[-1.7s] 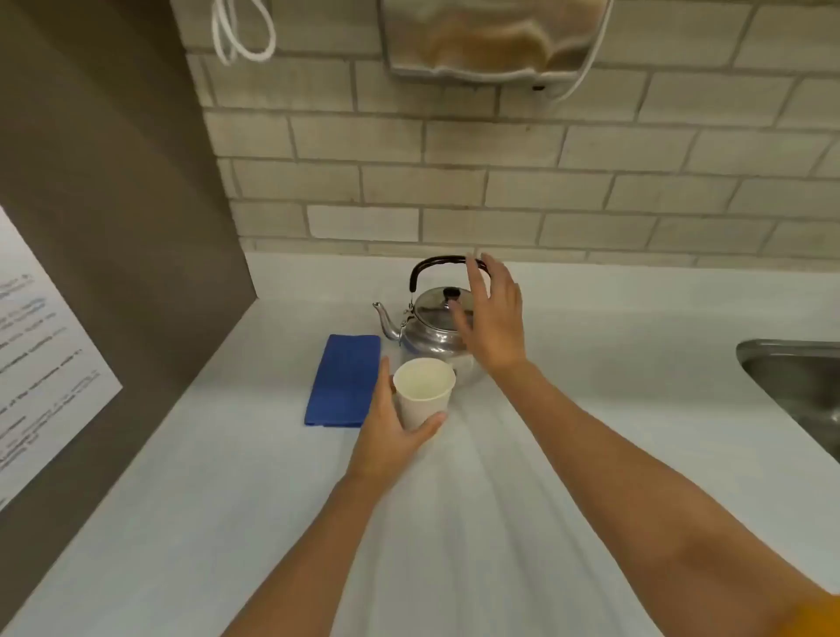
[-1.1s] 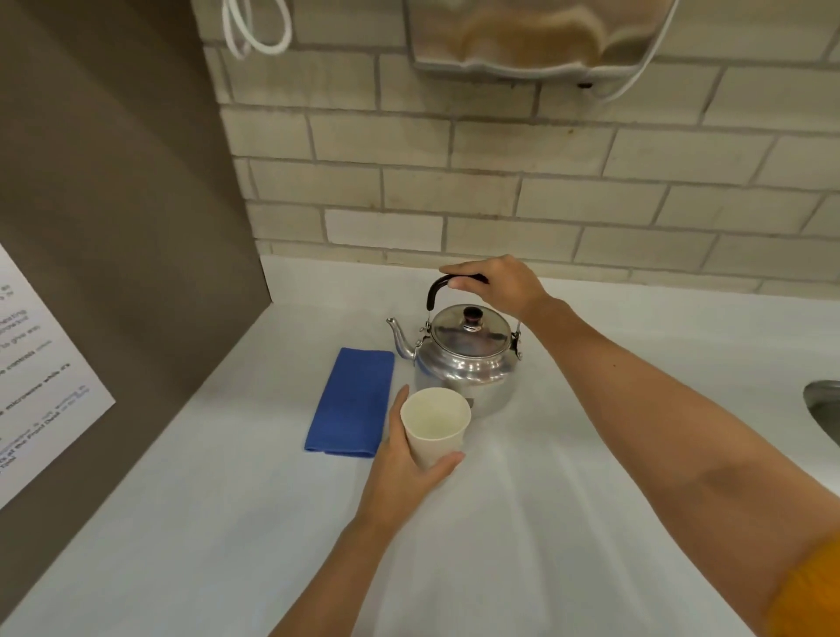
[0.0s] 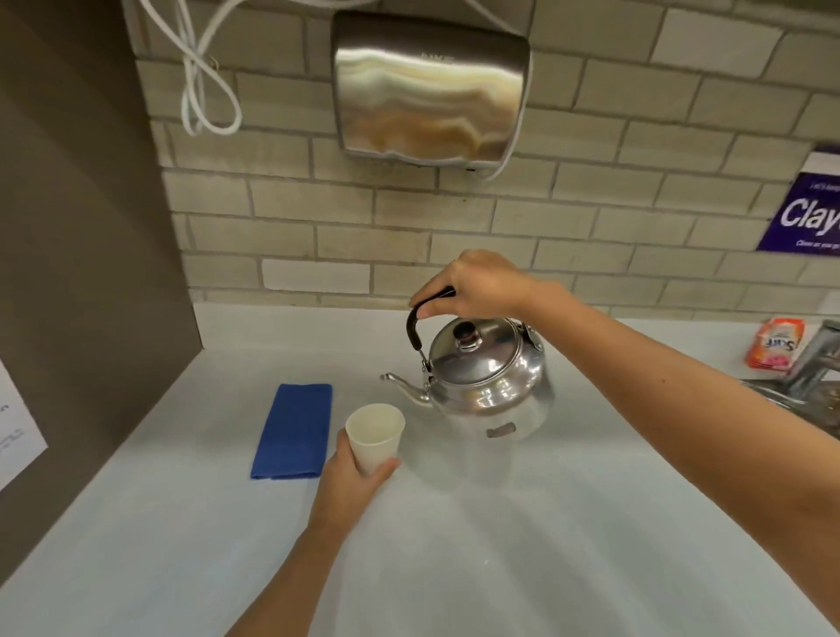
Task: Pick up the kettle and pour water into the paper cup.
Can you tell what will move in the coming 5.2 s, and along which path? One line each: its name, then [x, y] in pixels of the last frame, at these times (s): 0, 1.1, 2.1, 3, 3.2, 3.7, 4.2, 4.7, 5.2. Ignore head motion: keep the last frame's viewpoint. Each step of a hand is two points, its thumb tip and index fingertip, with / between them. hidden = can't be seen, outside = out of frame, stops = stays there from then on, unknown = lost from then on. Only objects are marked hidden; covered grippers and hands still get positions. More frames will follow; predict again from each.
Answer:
silver kettle with black handle: [486, 374] [494, 382] [500, 380] [496, 378] [496, 379] [493, 381] [488, 386] [485, 385] [409, 369]
right hand: [416, 308]/[409, 302] [395, 349]/[389, 336] [396, 348]/[389, 336] [389, 347]/[383, 335] [388, 350]/[382, 338] [384, 349]/[378, 337] [388, 349]/[383, 340] [443, 304]/[435, 295] [389, 299]/[386, 296]

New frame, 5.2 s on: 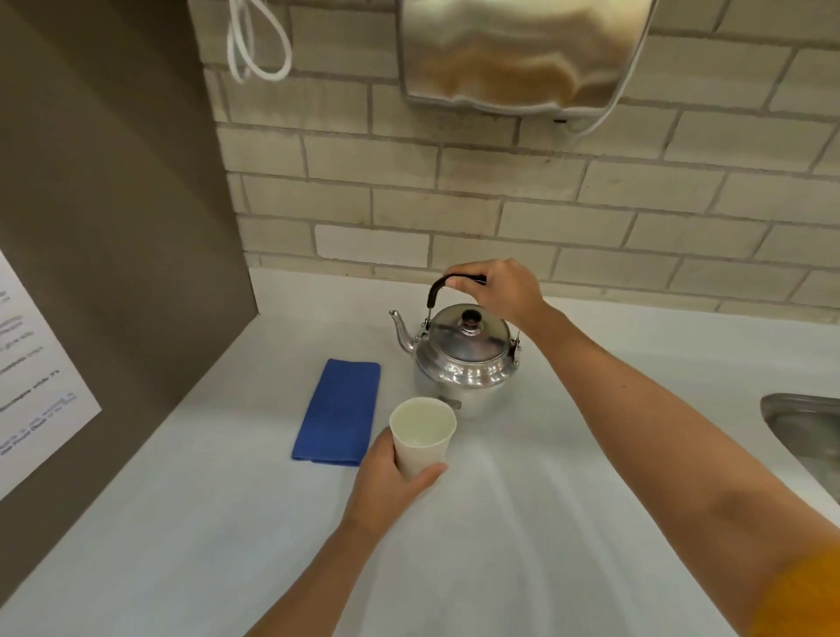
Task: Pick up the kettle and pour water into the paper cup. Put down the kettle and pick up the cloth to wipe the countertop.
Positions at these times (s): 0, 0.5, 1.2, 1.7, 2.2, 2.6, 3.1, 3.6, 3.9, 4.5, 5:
folded blue cloth: [337, 411] [337, 411] [337, 411] [348, 409] [288, 504] [294, 621] outside [586, 529] [536, 470] [538, 491] [547, 549]
left hand: [446, 466]/[414, 425] [448, 466]/[415, 426] [350, 467]/[358, 421] [366, 385]/[366, 363] [303, 471]/[299, 431] [303, 581]/[274, 534] [521, 609]/[468, 548] [604, 496]/[580, 455] [558, 440]/[540, 408] [561, 458]/[548, 423] [574, 509]/[560, 464]
right hand: [448, 278]/[446, 273] [438, 289]/[438, 285] [493, 445]/[485, 423] [506, 500]/[508, 469] [514, 497]/[518, 461] [578, 513]/[572, 472] [612, 504]/[601, 464] [632, 481]/[621, 446] [632, 483]/[619, 455] [613, 494]/[610, 459] [615, 493]/[611, 463]

